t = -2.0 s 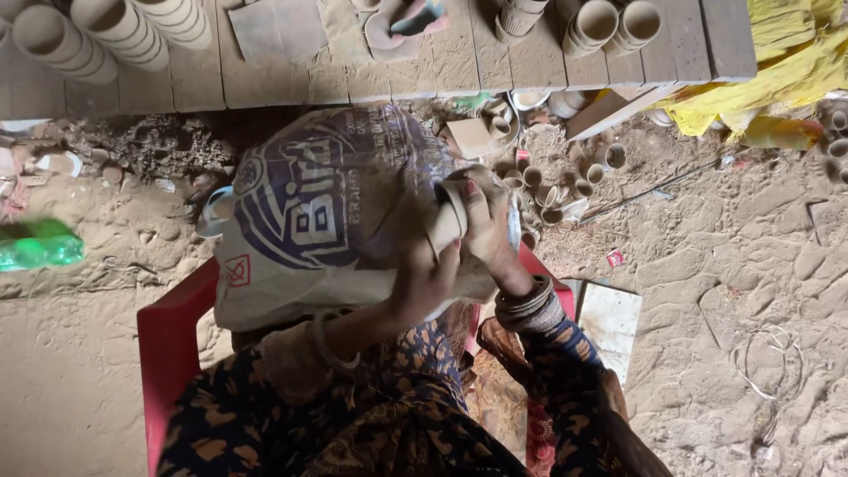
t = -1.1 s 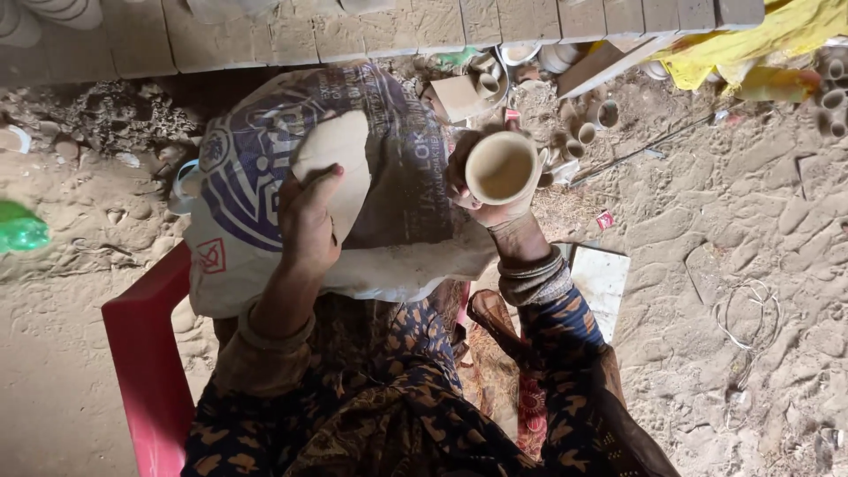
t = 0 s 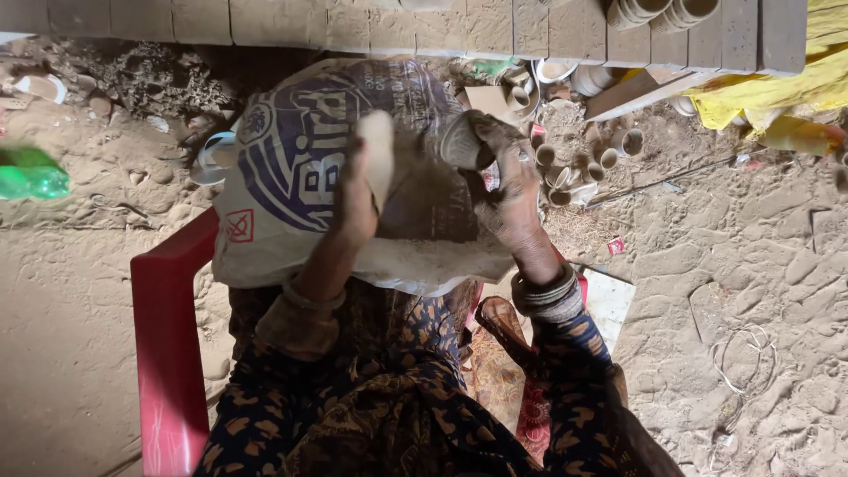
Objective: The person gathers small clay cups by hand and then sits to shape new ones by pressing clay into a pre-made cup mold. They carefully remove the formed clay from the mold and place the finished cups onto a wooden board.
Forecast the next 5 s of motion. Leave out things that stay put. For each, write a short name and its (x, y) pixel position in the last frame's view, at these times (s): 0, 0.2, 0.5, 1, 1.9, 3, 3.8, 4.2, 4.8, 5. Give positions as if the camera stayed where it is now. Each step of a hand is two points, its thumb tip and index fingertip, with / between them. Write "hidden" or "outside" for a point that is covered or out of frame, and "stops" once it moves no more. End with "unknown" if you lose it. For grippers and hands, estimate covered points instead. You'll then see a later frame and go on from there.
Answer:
small ribbed clay cup: (462, 142) (436, 174) (456, 161) (518, 192) (488, 185) (480, 192) (477, 195) (479, 190) (507, 194) (483, 190)
worn piece of sandpaper: (376, 156) (411, 199) (384, 171) (395, 175) (446, 185) (457, 202) (462, 207) (456, 198) (449, 192) (461, 204)
left hand: (376, 152)/(393, 133) (374, 152)/(393, 134) (356, 155)/(374, 138) (369, 164)/(390, 143) (485, 218)/(496, 192) (465, 205)/(485, 201) (462, 223)/(483, 215) (470, 209)/(483, 203) (491, 224)/(495, 214) (479, 227)/(479, 216)
right hand: (461, 190)/(469, 155) (452, 201)/(444, 170) (444, 193)/(476, 135) (554, 156)/(488, 161) (483, 179)/(489, 158) (478, 175)/(492, 159) (465, 181)/(461, 173) (472, 178)/(490, 154) (514, 180)/(490, 159) (480, 169)/(487, 153)

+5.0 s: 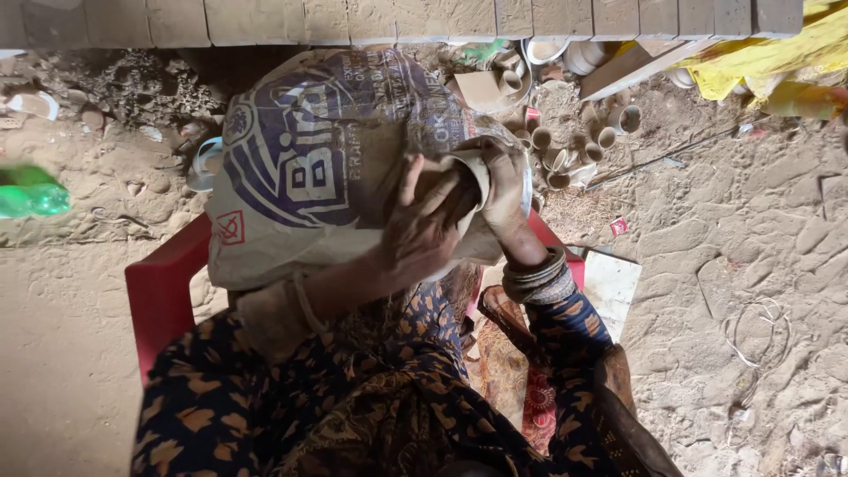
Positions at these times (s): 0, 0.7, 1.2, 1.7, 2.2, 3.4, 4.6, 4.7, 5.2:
small ribbed clay cup: (472, 180) (460, 186) (449, 173) (454, 174) (464, 172) (502, 175) (440, 163) (440, 155) (442, 167)
worn piece of sandpaper: (450, 196) (449, 213) (433, 185) (438, 186) (435, 173) (387, 161) (392, 146) (390, 151) (412, 140)
left hand: (470, 218)/(469, 206) (473, 209)/(464, 177) (468, 243)/(458, 203) (463, 198)/(448, 196) (464, 196)/(468, 193) (384, 171)/(391, 157) (385, 174)/(398, 135) (378, 167)/(405, 155) (439, 152)/(417, 101)
right hand: (468, 160)/(473, 142) (461, 158)/(448, 152) (465, 150)/(458, 134) (452, 143)/(448, 139) (477, 130)/(447, 146) (539, 134)/(474, 151) (455, 182)/(447, 168) (453, 185)/(447, 165) (449, 189)/(443, 181)

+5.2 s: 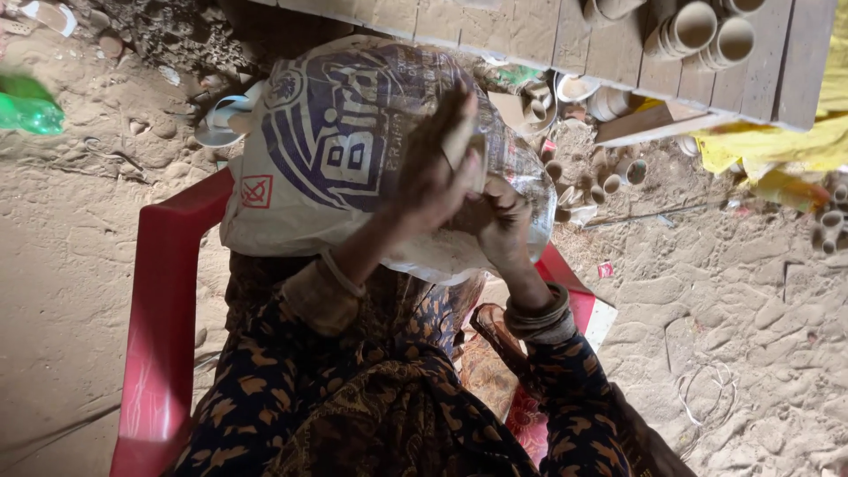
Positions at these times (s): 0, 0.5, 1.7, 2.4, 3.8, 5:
small ribbed clay cup: (473, 172) (456, 170) (455, 169) (472, 181) (495, 163) (771, 67)
worn piece of sandpaper: (457, 139) (428, 123) (429, 123) (464, 150) (357, 131) (348, 173)
left hand: (479, 157)/(473, 103) (418, 116)/(426, 73) (427, 117)/(434, 76) (477, 170)/(481, 123) (326, 99)/(359, 79) (327, 145)/(343, 144)
right hand: (474, 194)/(472, 185) (465, 197)/(463, 187) (464, 195)/(457, 190) (460, 198)/(460, 183) (504, 187)/(494, 166) (715, 98)/(724, 93)

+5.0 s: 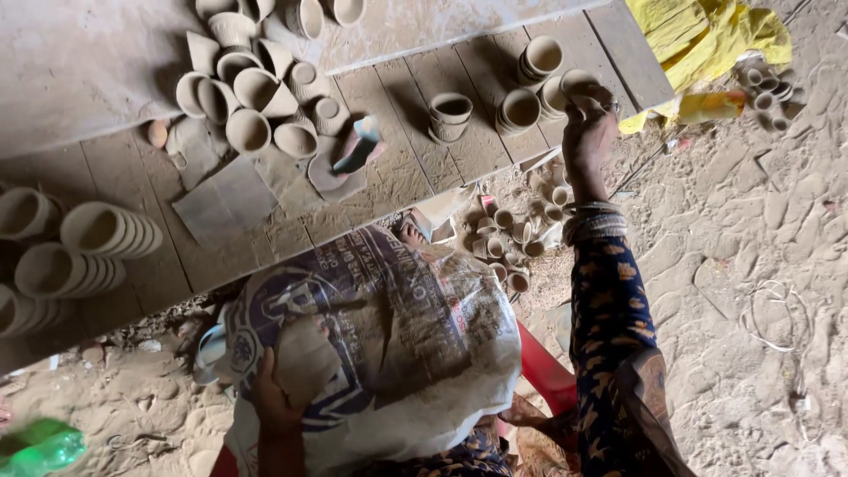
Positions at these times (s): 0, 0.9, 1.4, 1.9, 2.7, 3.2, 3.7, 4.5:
small ribbed clay cup: (579, 89) (553, 94) stops
small ribbed clay cup: (295, 138) (295, 138) (295, 138) (284, 157) (393, 312) (421, 338) (412, 362) (396, 384)
worn piece of sandpaper: (305, 358) (310, 348) (323, 353) (313, 356) (311, 347) (394, 326) (379, 343) (369, 358)
left hand: (272, 352)/(288, 334) (268, 336)/(302, 312) (289, 339)/(319, 316) (279, 348)/(304, 320) (280, 332)/(306, 308) (382, 333)/(395, 289) (375, 373)/(361, 318) (366, 380)/(366, 350)
right hand: (566, 104)/(570, 97) (583, 150)/(593, 135) (401, 166)/(395, 144) (291, 169)/(318, 131) (446, 292)/(447, 283) (447, 307)/(427, 281) (437, 317)/(420, 303) (430, 357)/(414, 332)

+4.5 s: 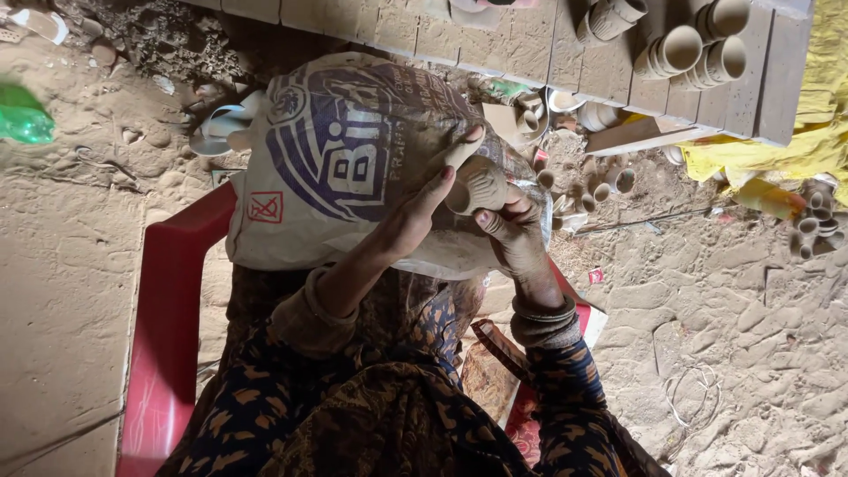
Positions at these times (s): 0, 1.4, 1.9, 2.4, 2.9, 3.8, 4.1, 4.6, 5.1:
small ribbed clay cup: (477, 187) (465, 181) (465, 188) (464, 184) (462, 179) (451, 196) (454, 193) (461, 188) (447, 200)
worn piece of sandpaper: (457, 158) (432, 162) (456, 149) (466, 172) (441, 143) (445, 158) (467, 193) (411, 140) (429, 150)
left hand: (440, 178)/(461, 148) (409, 137)/(430, 105) (465, 154)/(470, 106) (468, 158)/(465, 112) (424, 141)/(450, 113) (435, 143)/(457, 128) (477, 199)/(483, 161) (405, 133)/(412, 102) (415, 132)/(439, 112)
right hand: (480, 214)/(478, 186) (466, 214)/(471, 186) (461, 208)/(454, 201) (465, 207)/(465, 217) (457, 213)/(456, 192) (451, 218)/(450, 198) (468, 210)/(461, 213) (461, 213)/(462, 202) (458, 215)/(455, 201)

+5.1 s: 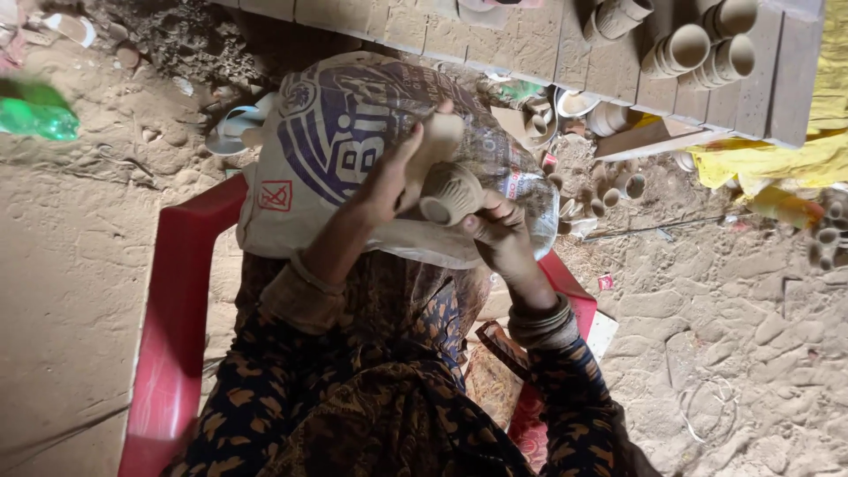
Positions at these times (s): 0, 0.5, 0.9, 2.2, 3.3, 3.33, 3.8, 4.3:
small ribbed clay cup: (452, 195) (457, 176) (455, 187) (459, 177) (458, 179) (461, 178) (447, 183) (454, 187)
worn piece of sandpaper: (435, 150) (433, 185) (442, 164) (439, 138) (427, 144) (424, 167) (429, 165) (446, 145)
left hand: (420, 131)/(445, 112) (427, 144)/(444, 121) (437, 155)/(443, 126) (450, 141)/(454, 85) (405, 165)/(422, 106) (424, 176)/(432, 119) (413, 154)/(439, 121) (447, 159)/(452, 109)
right hand: (462, 214)/(460, 200) (488, 174)/(480, 159) (484, 178)/(470, 163) (469, 198)/(462, 193) (482, 196)/(470, 168) (481, 196)/(471, 171) (454, 211)/(452, 199) (461, 207)/(459, 224)

